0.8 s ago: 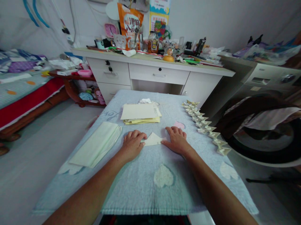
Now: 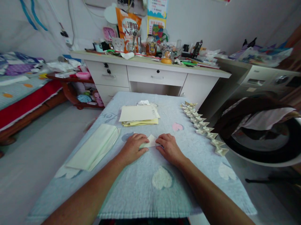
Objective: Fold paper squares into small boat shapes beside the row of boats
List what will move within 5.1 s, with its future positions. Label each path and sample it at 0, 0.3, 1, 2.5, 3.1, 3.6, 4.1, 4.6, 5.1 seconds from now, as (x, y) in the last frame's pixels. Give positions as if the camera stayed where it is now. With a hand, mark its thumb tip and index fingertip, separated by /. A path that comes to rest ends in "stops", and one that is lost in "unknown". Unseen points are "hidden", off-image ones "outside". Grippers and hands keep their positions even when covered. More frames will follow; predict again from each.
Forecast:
folded cream paper: (151, 141) (150, 141) (149, 138) (150, 139) (151, 140) (152, 140) (150, 142) (152, 145) (153, 147)
left hand: (147, 149)/(150, 143) (147, 146)/(149, 138) (153, 146)/(147, 136) (149, 148)/(147, 131) (148, 150)/(148, 131) (147, 147)/(147, 131) (149, 144)/(150, 131) (149, 149)/(154, 136) (148, 138)/(152, 137)
right hand: (157, 147)/(155, 143) (158, 142)/(156, 144) (151, 144)/(152, 145) (151, 146)/(153, 142) (154, 148)/(153, 141) (154, 145)/(152, 142) (154, 147)/(153, 139) (154, 145)/(152, 140) (152, 147)/(148, 140)

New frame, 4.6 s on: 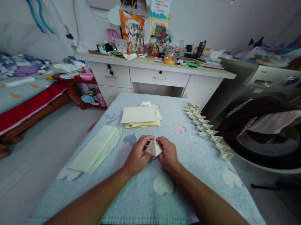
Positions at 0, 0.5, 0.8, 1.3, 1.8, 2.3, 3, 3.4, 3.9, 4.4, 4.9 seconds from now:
folded cream paper: (154, 148) (155, 150) (154, 154) (153, 152) (151, 152) (150, 152) (155, 144) stops
left hand: (151, 152)/(155, 139) (150, 140)/(154, 140) (152, 143)/(154, 144) (151, 142)/(153, 143) (149, 141)/(151, 141) (149, 141)/(148, 143) (151, 146)/(153, 143) (149, 150)/(151, 148) (152, 152)/(151, 151) stops
right hand: (156, 147)/(154, 143) (153, 150)/(150, 142) (152, 150)/(152, 144) (156, 151)/(153, 145) (153, 147)/(154, 148) (153, 147)/(154, 149) (157, 141)/(159, 143) (153, 148)/(156, 143) (153, 149)/(156, 142) (152, 151)/(155, 142) (151, 152)/(154, 142)

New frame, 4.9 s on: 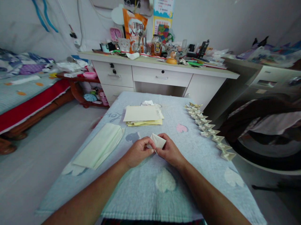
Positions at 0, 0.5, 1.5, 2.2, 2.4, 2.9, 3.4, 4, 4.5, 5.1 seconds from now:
folded cream paper: (157, 142) (153, 142) (156, 143) (154, 149) (154, 152) (156, 152) (156, 153) (157, 152) (154, 151) (156, 149)
left hand: (155, 151)/(154, 149) (153, 145)/(152, 139) (150, 139)/(154, 141) (154, 145)/(154, 145) (153, 144)/(153, 139) (155, 149)/(154, 147) (155, 146)/(154, 148) (155, 146)/(154, 146) (155, 142)/(153, 145) (154, 142)/(154, 145)
right hand: (153, 150)/(156, 140) (157, 146)/(158, 141) (158, 145)/(156, 145) (156, 147)/(157, 147) (156, 146)/(158, 147) (157, 145)/(160, 145) (156, 145)/(160, 145) (160, 141)/(160, 145) (158, 143)/(160, 144) (160, 141)/(158, 146)

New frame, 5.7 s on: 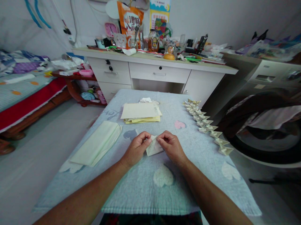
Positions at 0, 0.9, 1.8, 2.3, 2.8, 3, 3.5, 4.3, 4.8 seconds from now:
folded cream paper: (154, 146) (153, 148) (155, 152) (155, 153) (154, 151) (154, 151) (154, 151) (152, 150) (153, 148)
right hand: (157, 139)/(158, 142) (157, 142)/(157, 143) (157, 144)/(158, 141) (155, 145)/(156, 141) (161, 146)/(158, 138) (159, 141)/(157, 142) (158, 143)/(158, 144) (156, 142)/(158, 142) (155, 141)/(158, 144)

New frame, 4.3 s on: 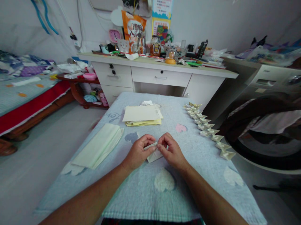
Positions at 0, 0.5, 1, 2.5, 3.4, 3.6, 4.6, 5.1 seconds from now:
left hand: (157, 148)/(155, 142) (157, 147)/(156, 147) (156, 147)/(157, 148) (154, 147)/(154, 146) (153, 143)/(150, 141) (153, 144)/(153, 140) (156, 146)/(154, 146) (153, 142)/(151, 145)
right hand: (158, 145)/(159, 145) (157, 144)/(159, 147) (157, 146)/(160, 148) (159, 145)/(161, 147) (157, 146)/(158, 149) stops

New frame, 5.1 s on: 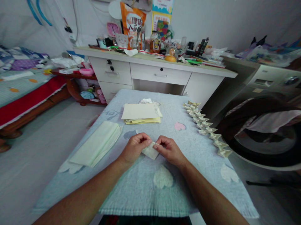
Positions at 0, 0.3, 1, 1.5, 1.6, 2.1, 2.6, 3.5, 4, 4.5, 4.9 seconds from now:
folded cream paper: (151, 150) (149, 148) (153, 140) (154, 143) (154, 142) (153, 141) (154, 142) (155, 143) (154, 143) (154, 146) (154, 147)
left hand: (152, 141)/(150, 143) (149, 138)/(147, 140) (148, 140)/(147, 142) (151, 144)/(153, 146) (150, 144)/(152, 146) (150, 144)/(151, 145) (151, 144)/(152, 146) (156, 153)/(156, 155) (156, 154)/(157, 156) (154, 149)/(155, 151) (153, 150)/(156, 142)
right hand: (154, 147)/(157, 150) (155, 144)/(158, 149) (159, 139)/(157, 142) (156, 143)/(155, 143) (157, 142)/(156, 142) (156, 145)/(155, 138) (157, 141)/(155, 141) (164, 142)/(158, 141) (159, 143)/(154, 141) (157, 145)/(152, 138) (158, 147)/(154, 137)

